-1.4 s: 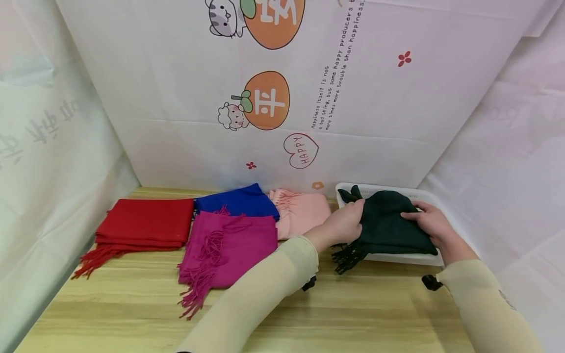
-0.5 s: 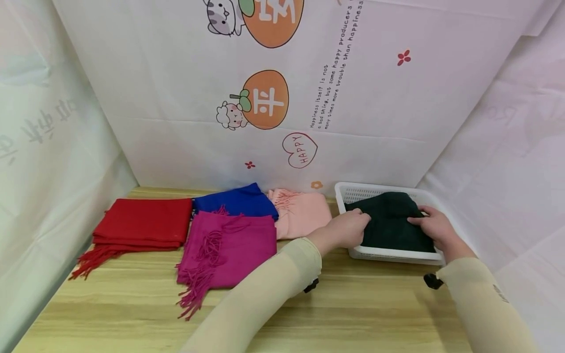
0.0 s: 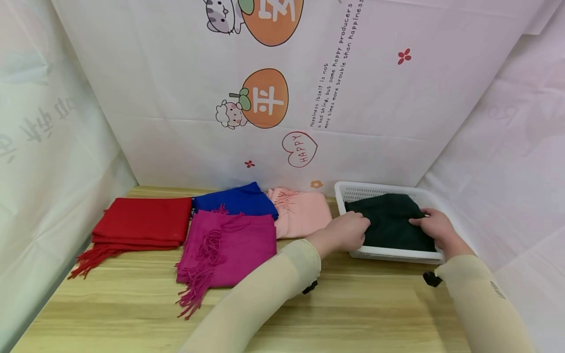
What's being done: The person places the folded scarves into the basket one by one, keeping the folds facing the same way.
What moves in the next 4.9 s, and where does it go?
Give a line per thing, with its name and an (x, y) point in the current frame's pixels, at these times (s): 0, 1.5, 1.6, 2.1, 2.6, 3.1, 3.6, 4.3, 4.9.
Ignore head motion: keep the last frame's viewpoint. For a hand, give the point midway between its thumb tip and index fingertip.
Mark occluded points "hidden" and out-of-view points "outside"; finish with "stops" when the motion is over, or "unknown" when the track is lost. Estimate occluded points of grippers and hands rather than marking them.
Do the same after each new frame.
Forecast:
left hand: (369, 231) (372, 241) (372, 241) (373, 240) (373, 239) (372, 244) (360, 236) (329, 227) (310, 225)

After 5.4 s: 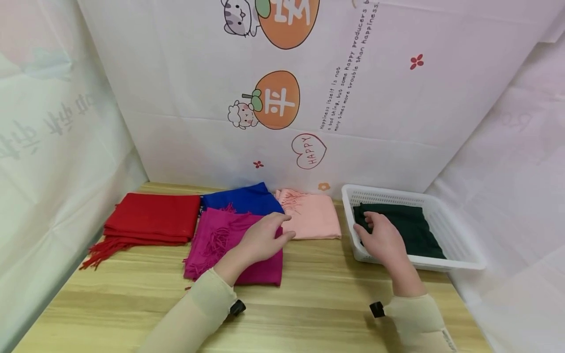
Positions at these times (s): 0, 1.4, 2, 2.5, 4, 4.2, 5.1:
left hand: (299, 226) (256, 222) (234, 215) (221, 218) (221, 241) (223, 239) (222, 234)
right hand: (365, 219) (315, 239) (295, 248) (285, 253) (282, 243) (279, 245) (274, 245)

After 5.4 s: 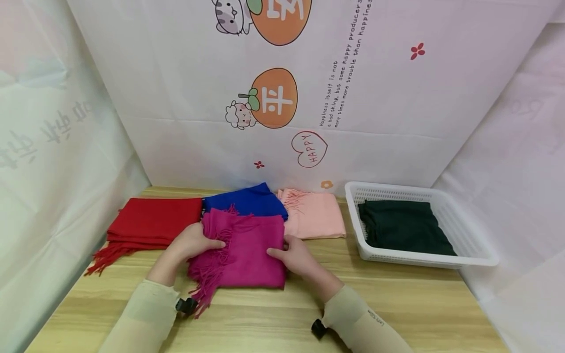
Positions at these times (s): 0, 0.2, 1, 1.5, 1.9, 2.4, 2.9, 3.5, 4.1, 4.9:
magenta fringed scarf: (240, 249) (240, 249) (243, 248) (245, 248) (247, 247) (250, 246) (255, 246) (269, 242) (291, 237) (313, 232)
left hand: (221, 235) (220, 234) (222, 232) (224, 230) (228, 231) (234, 233) (239, 231) (253, 227) (272, 221) (292, 215)
right hand: (277, 247) (277, 247) (279, 247) (280, 245) (282, 244) (285, 242) (289, 240) (304, 236) (325, 232) (346, 223)

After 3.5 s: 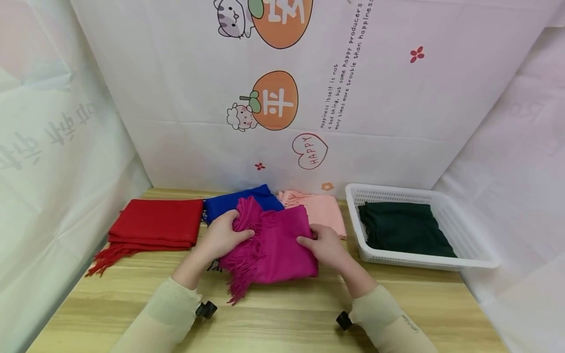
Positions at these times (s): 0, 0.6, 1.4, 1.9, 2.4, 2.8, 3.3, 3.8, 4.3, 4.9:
magenta fringed scarf: (270, 243) (292, 238) (314, 233) (329, 231) (341, 228) (350, 227) (360, 224) (370, 225) (378, 223) (386, 223)
left hand: (253, 228) (273, 222) (293, 216) (307, 214) (320, 209) (327, 208) (336, 206) (344, 205) (353, 206) (361, 209)
right hand: (305, 237) (325, 233) (346, 224) (360, 219) (374, 215) (382, 213) (394, 211) (403, 211) (411, 210) (419, 209)

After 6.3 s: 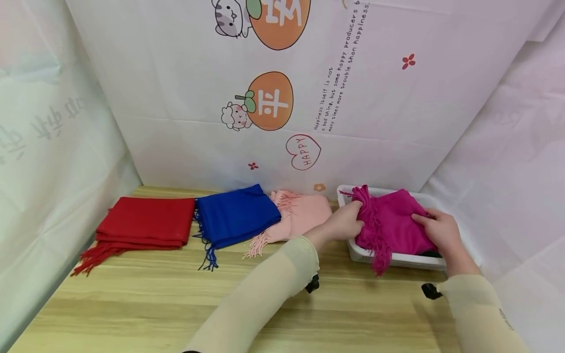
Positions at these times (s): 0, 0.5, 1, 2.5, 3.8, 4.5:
left hand: (369, 214) (374, 216) (377, 219) (378, 219) (375, 227) (370, 225)
right hand: (422, 210) (426, 212) (433, 212) (432, 217) (433, 225) (432, 224)

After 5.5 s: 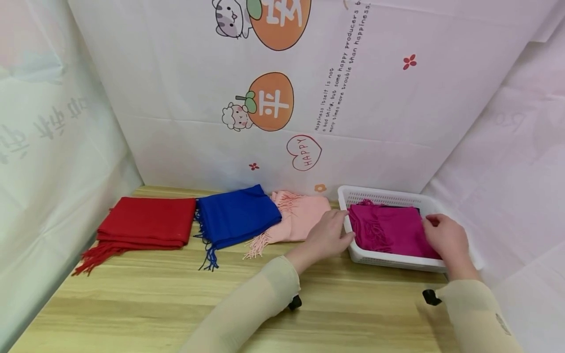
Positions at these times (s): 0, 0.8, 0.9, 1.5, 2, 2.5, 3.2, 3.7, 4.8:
left hand: (356, 222) (336, 216) (335, 215) (318, 213) (309, 213) (299, 212) (279, 209) (267, 206) (236, 204)
right hand: (432, 218) (404, 217) (401, 217) (387, 216) (378, 216) (371, 216) (363, 217) (357, 217) (347, 217)

